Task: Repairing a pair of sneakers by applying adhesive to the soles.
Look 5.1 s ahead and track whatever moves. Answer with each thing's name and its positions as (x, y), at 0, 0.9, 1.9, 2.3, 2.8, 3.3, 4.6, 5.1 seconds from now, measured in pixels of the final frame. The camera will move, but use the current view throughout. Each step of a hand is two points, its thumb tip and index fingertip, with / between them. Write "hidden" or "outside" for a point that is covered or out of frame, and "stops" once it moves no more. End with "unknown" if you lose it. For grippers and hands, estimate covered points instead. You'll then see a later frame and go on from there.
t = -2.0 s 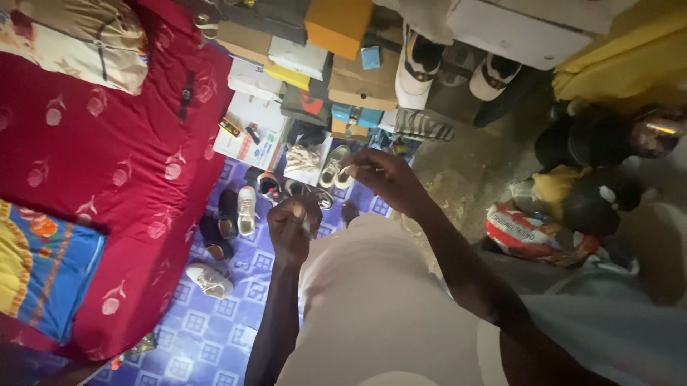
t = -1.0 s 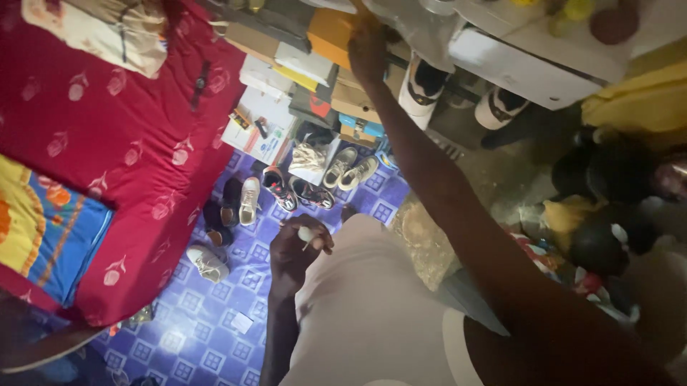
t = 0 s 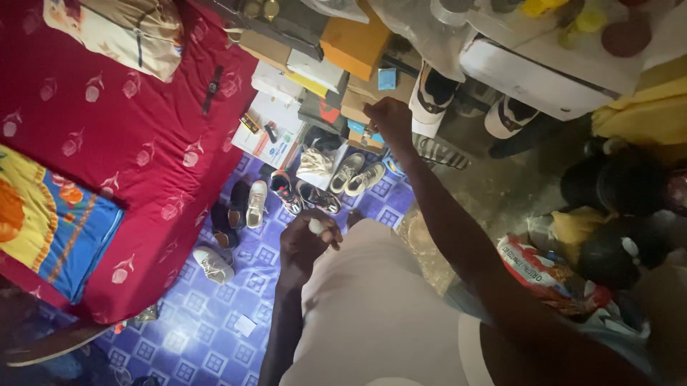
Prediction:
small white glue bottle: (317, 226) (338, 231) (326, 239) (328, 238) (321, 220) (297, 230) (186, 305) hidden
small bottle with yellow-green cap: (584, 25) (584, 25) (605, 28) stops
left hand: (330, 234)/(328, 226) (353, 242)/(350, 228) (339, 247)/(337, 238) (343, 246)/(341, 237) (334, 228)/(326, 203) (308, 238)/(290, 200) (185, 299)/(206, 306) (224, 294)/(247, 294)
right hand: (365, 110)/(368, 113) (587, 57)/(598, 47) (587, 42)/(625, 15) (598, 36)/(632, 15) (375, 163)/(367, 162) (295, 228)/(287, 223) (182, 288)/(176, 272) (227, 327)/(210, 306)

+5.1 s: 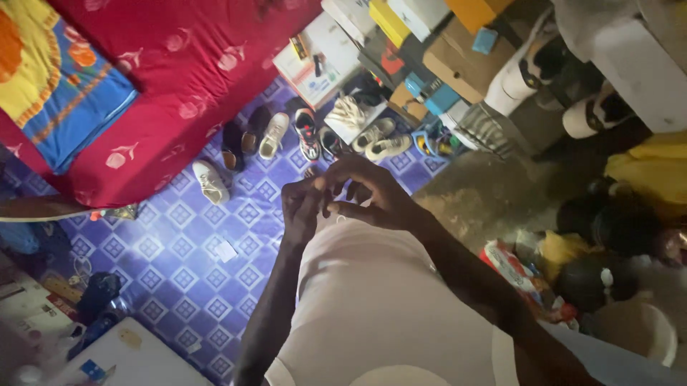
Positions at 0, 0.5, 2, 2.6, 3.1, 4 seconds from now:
small white glue bottle: hidden hidden (546, 100) (578, 90) (574, 90) (557, 103)
left hand: (319, 184)/(335, 193) (389, 186)/(396, 186) (554, 96)/(544, 113) (593, 97)/(585, 99) (587, 96)/(578, 99) (567, 112)/(563, 115)
right hand: (336, 210)/(327, 183) (397, 204)/(397, 181) (591, 98)/(597, 84) (611, 80)/(612, 79) outside outside

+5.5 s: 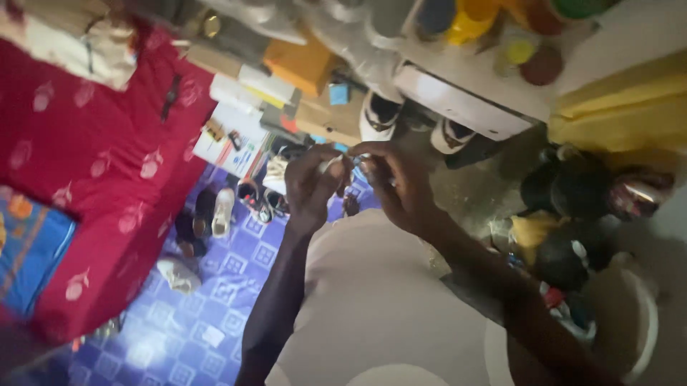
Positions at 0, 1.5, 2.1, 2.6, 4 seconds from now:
small white glue bottle: (330, 165) (221, 203) (203, 209) (203, 218) (199, 224)
left hand: (339, 165)/(344, 158) (235, 196)/(231, 186) (214, 206)/(202, 196) (211, 218)/(205, 208) (218, 232)/(215, 221)
right hand: (367, 161)/(358, 150) (265, 210)/(238, 194) (249, 209)/(228, 200) (256, 215)/(234, 212) (296, 214)/(256, 196)

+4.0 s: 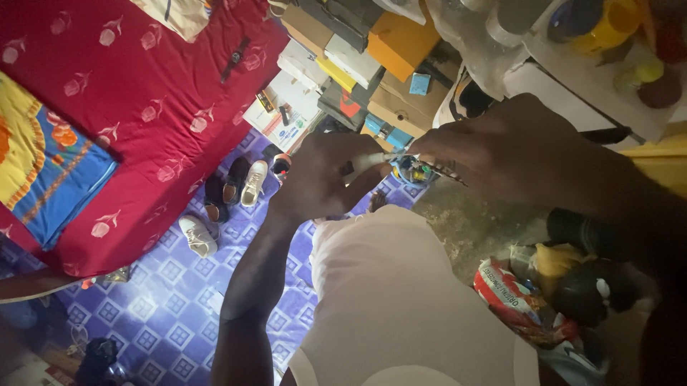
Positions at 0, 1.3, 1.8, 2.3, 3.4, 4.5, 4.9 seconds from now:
small white glue bottle: (367, 162) (342, 141) (351, 144) (375, 145) (382, 149) (394, 150) (424, 158)
thin metal pin: (404, 154) (466, 120) (461, 119) (436, 142) (428, 170) (457, 168) (477, 169)
left hand: (387, 173)/(382, 162) (360, 151)/(357, 141) (370, 155)/(367, 148) (424, 160)/(401, 132) (402, 196)/(405, 147) (441, 167)/(436, 147) (467, 186)/(468, 157)
right hand: (457, 172)/(423, 147) (507, 130)/(495, 128) (494, 131)/(485, 136) (460, 159)/(461, 152) (462, 191)/(451, 173) (486, 192)/(483, 179) (512, 186)/(504, 175)

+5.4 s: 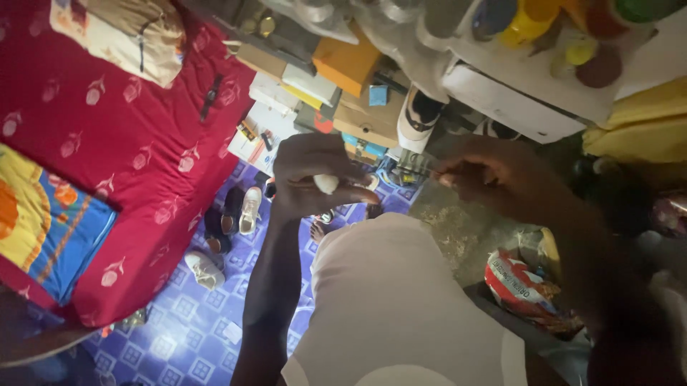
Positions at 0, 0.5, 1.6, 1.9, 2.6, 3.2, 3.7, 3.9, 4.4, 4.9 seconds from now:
small white glue bottle: (326, 183) (323, 187) (352, 186) (358, 184) (448, 162) (470, 180) (481, 206) (465, 202) (406, 176) (381, 177)
white and black sneaker with yellow tongue: (420, 118) (420, 118) (420, 118) (420, 118) (420, 118) (420, 118) (418, 118) (411, 135) (302, 171) (289, 193)
thin metal pin: (419, 172) (522, 56) hidden hidden hidden hidden hidden hidden hidden hidden
left hand: (375, 208)/(364, 177) (342, 198)/(344, 180) (358, 194)/(366, 180) (365, 193)/(374, 178) (447, 179)/(460, 155) (431, 152)/(438, 130) (442, 121)/(428, 102) (400, 150)/(391, 134) (307, 219)/(300, 202) (283, 230)/(271, 212)
right hand: (455, 189)/(439, 172) (505, 67)/(513, 58) outside outside (447, 183)/(452, 148) (466, 191)/(472, 175) (479, 219)/(485, 201) (465, 212)/(469, 195) (399, 183)/(395, 169) (380, 181)/(377, 165)

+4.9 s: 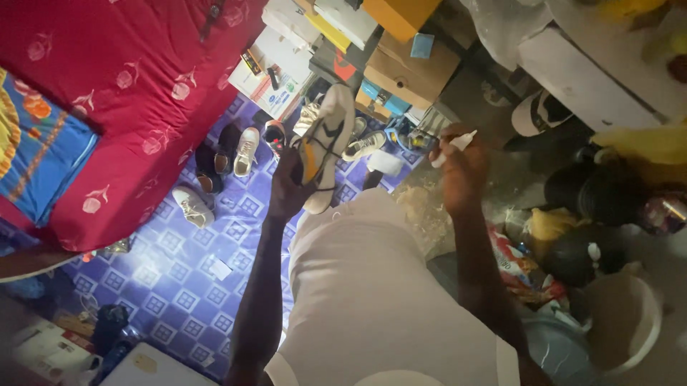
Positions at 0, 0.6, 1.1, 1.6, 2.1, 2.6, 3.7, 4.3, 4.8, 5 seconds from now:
small white glue bottle: (455, 147) (358, 156) (327, 175) (332, 176) hidden hidden (365, 150) (328, 126) hidden hidden
white and black sneaker with yellow tongue: (324, 145) (295, 155) (272, 176) (273, 184) (319, 167) (333, 155) (303, 191) (299, 173) (287, 194) (278, 196)
left hand: (312, 184)/(301, 163) (281, 202)/(275, 171) (230, 214)/(247, 201) (232, 204)/(253, 198) (263, 207)/(296, 170) (289, 187)/(319, 162) (280, 213)/(298, 190) (301, 227)/(314, 221) (274, 131)/(278, 122) (268, 138)/(271, 134)
right hand: (454, 152)/(452, 132) (330, 153)/(349, 112) (295, 201)/(303, 116) (307, 206)/(309, 120) (365, 187)/(324, 119) (381, 167)/(346, 104) (329, 146)/(321, 130) (311, 118)/(304, 109) (287, 133)/(280, 121) (284, 141)/(273, 127)

